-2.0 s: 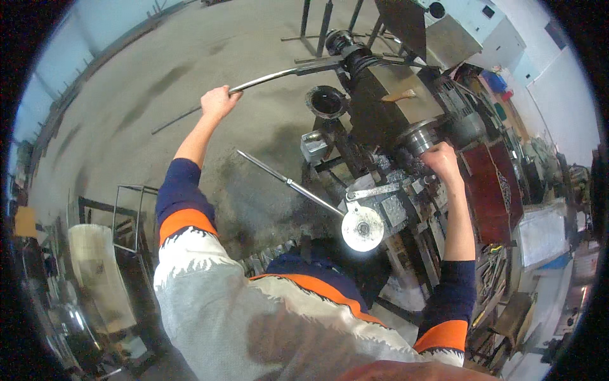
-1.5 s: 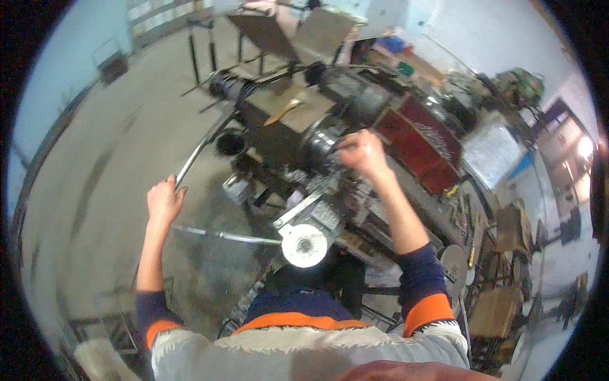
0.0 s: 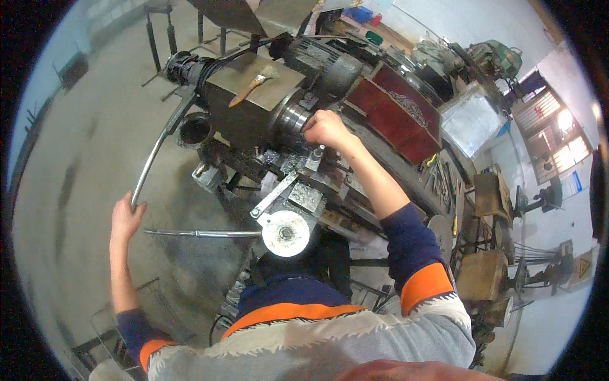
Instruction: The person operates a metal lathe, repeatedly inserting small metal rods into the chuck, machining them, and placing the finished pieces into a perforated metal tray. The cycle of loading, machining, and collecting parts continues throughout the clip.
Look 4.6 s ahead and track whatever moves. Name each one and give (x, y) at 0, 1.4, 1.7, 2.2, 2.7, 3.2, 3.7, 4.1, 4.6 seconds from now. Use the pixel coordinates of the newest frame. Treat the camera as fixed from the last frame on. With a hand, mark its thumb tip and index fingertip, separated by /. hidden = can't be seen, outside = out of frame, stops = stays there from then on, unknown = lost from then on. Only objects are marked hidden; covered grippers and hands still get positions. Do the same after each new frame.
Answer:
long steel clamping lever: (146, 171) (130, 143) stops
steel feed lever with pale disc: (204, 233) (204, 233) (204, 233) (204, 235) (208, 224) (209, 223) (235, 188) (233, 188) (239, 186)
steel feed lever with large dark disc: (461, 286) (461, 286) (461, 286) (446, 290) (435, 295) (445, 293) (440, 298) (440, 294) (458, 286)
left hand: (139, 206)/(133, 200) (196, 167)/(195, 165) (181, 176)/(176, 167) (147, 204)/(146, 206) (150, 188)/(148, 188) (148, 193)/(145, 190) (199, 139)/(193, 135) (192, 140)/(187, 136) (200, 140)/(198, 137)
right hand: (310, 136)/(309, 131) (418, 212)/(416, 200) (446, 258)/(450, 250) (439, 295)/(443, 295) (429, 306)/(432, 306) (440, 297)/(443, 301) (434, 301)/(437, 306) (435, 298)/(438, 303) (450, 281)/(459, 280)

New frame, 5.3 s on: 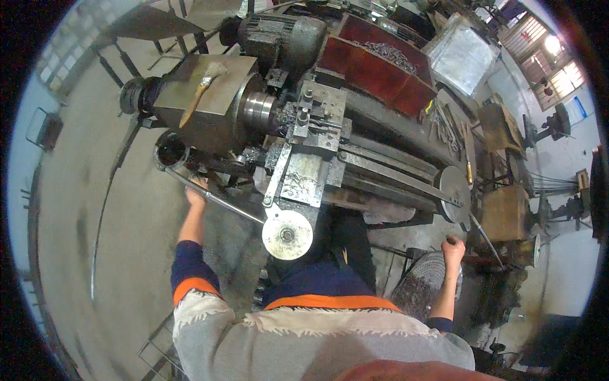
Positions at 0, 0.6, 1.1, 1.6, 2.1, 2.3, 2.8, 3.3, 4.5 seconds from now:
long steel clamping lever: (108, 192) (108, 192) (125, 198) (144, 196) stops
small hollow metal rod: hidden hidden hidden (316, 149) (352, 179) (351, 179) (403, 54) hidden hidden
left hand: (205, 182)/(196, 182) (138, 175)/(133, 169) (128, 227)/(121, 240) (187, 200)/(185, 191) (347, 185)/(356, 173) (345, 184)/(351, 174) (282, 176)/(284, 161) (236, 169)/(232, 160) (238, 169)/(233, 160)
right hand: (446, 244)/(449, 236) (332, 123)/(326, 105) (284, 120)/(284, 111) (336, 186)/(322, 162) (364, 215)/(353, 189) (362, 213)/(351, 190) (398, 80)/(401, 57) (445, 250)/(452, 239) (422, 274)/(426, 268)

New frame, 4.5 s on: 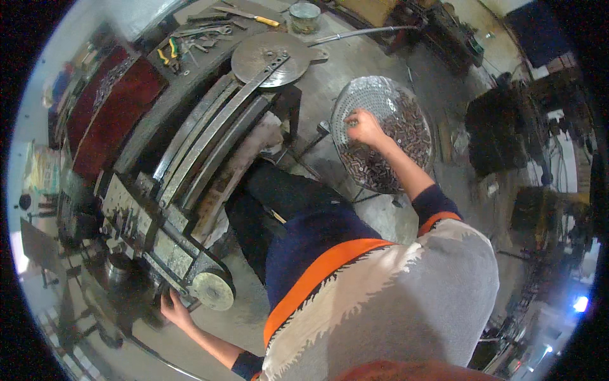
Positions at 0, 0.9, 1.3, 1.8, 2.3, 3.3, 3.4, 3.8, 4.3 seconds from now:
long steel clamping lever: (164, 360) (164, 360) (164, 360) (164, 360) (200, 373) (178, 379) stops
small hollow metal rod: (349, 123) (172, 252) (150, 286) (122, 249) (127, 248) (127, 250) hidden hidden hidden
left hand: (170, 291)/(163, 290) (167, 256)/(172, 247) (150, 289)/(157, 284) (163, 353)/(154, 353) (220, 375)/(218, 379) (179, 332)/(176, 333) (186, 309)/(182, 311) (185, 314)/(182, 315) (162, 325)/(167, 324)
right hand: (351, 131)/(348, 121) (199, 249)/(178, 256) (167, 276)/(158, 283) (130, 243)/(125, 241) (131, 241)/(128, 240) (133, 242)/(127, 241) (131, 243)/(122, 245) (226, 89)/(209, 82) (352, 40)/(347, 27)

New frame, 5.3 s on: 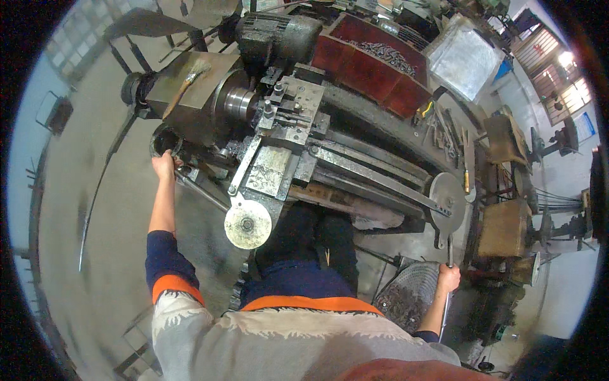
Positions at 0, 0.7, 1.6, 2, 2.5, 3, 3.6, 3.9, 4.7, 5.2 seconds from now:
long steel clamping lever: (102, 173) (102, 173) (102, 173) (102, 173) (102, 173) (102, 173) (119, 195) (83, 212) (83, 212) (116, 185)
steel feed lever with pale disc: (198, 189) (183, 232) stops
steel feed lever with large dark disc: (449, 269) (454, 271) (470, 258) (475, 257) stops
small hollow metal rod: hidden hidden hidden hidden hidden hidden hidden (240, 107) (258, 105) (258, 104)
left hand: (169, 149)/(167, 153) (146, 227)/(142, 227) (141, 233)/(142, 238) (154, 192)/(150, 192) (192, 172)/(188, 171) (151, 164)/(147, 158) (126, 215)/(121, 226) (160, 144)/(173, 149) (162, 139)/(162, 134) (123, 214)/(115, 212)
right hand: (445, 266)/(452, 266) (451, 267)/(455, 271) (463, 252)/(471, 254) (459, 252)/(473, 246) (437, 269)/(442, 265) (375, 133)/(372, 115) (254, 110)/(260, 102) (259, 132)/(243, 114) (270, 114)/(265, 106) (262, 112)/(263, 107)

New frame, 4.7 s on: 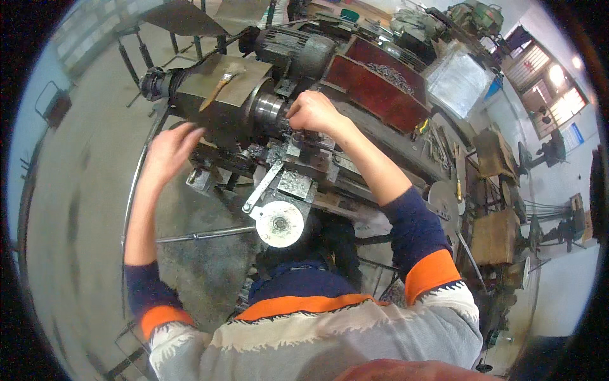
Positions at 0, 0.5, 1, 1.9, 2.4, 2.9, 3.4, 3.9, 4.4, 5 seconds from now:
long steel clamping lever: (136, 173) (132, 180) (109, 164) (116, 163) stops
steel feed lever with pale disc: (202, 235) (202, 235) (202, 235) (202, 235) (204, 236) (201, 230) (201, 228) (205, 207) (217, 188) (217, 188)
steel feed lever with large dark disc: (471, 260) (471, 260) (471, 260) (472, 257) (461, 264) (448, 266) (447, 264) (462, 262) (451, 266) (470, 253)
left hand: (197, 135)/(194, 131) (132, 213)/(123, 211) (98, 186)/(95, 179) (162, 203)/(159, 198) (149, 222)/(151, 223) (145, 211)/(145, 208) (146, 208)/(145, 204) (162, 175)/(158, 173) (183, 146)/(178, 145) (182, 148)/(178, 147)
right hand: (299, 124)/(292, 117) (288, 122)/(288, 118) (289, 119)/(293, 116) (461, 242)/(469, 234) (458, 260)/(461, 259) (443, 274)/(447, 274) (444, 271)/(446, 274) (458, 260)/(461, 262) (446, 270)/(450, 274) (460, 251)/(466, 252)

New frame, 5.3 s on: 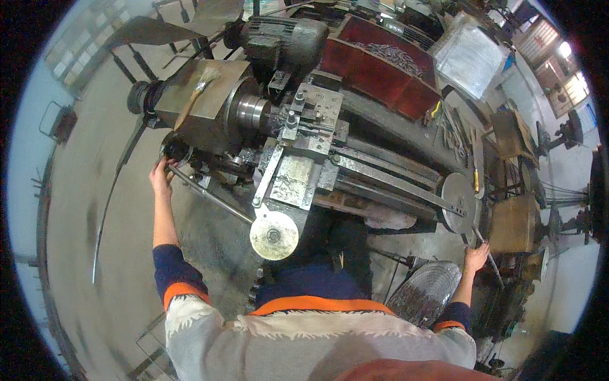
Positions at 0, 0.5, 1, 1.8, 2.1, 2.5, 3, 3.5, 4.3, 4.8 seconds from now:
long steel clamping lever: (111, 186) (111, 186) (111, 186) (109, 198) (117, 208) (138, 225) (135, 206) stops
small hollow metal rod: hidden hidden hidden hidden hidden hidden (315, 187) (332, 193) hidden hidden
left hand: (169, 157)/(172, 156) (203, 180)/(196, 185) (188, 195)/(183, 192) (103, 225)/(95, 222) (118, 235)/(113, 243) (145, 249)/(139, 256) (292, 190)/(298, 173) (326, 200)/(336, 187) (257, 190)/(257, 187) (230, 176)/(226, 177)
right hand: (474, 249)/(485, 243) (444, 260)/(448, 255) (451, 255)/(454, 247) (300, 127)/(290, 111) (274, 121)/(279, 108) (278, 120)/(281, 107) (330, 228)/(316, 197) (347, 230)/(331, 203) (387, 101)/(387, 78) (442, 258)/(447, 249)

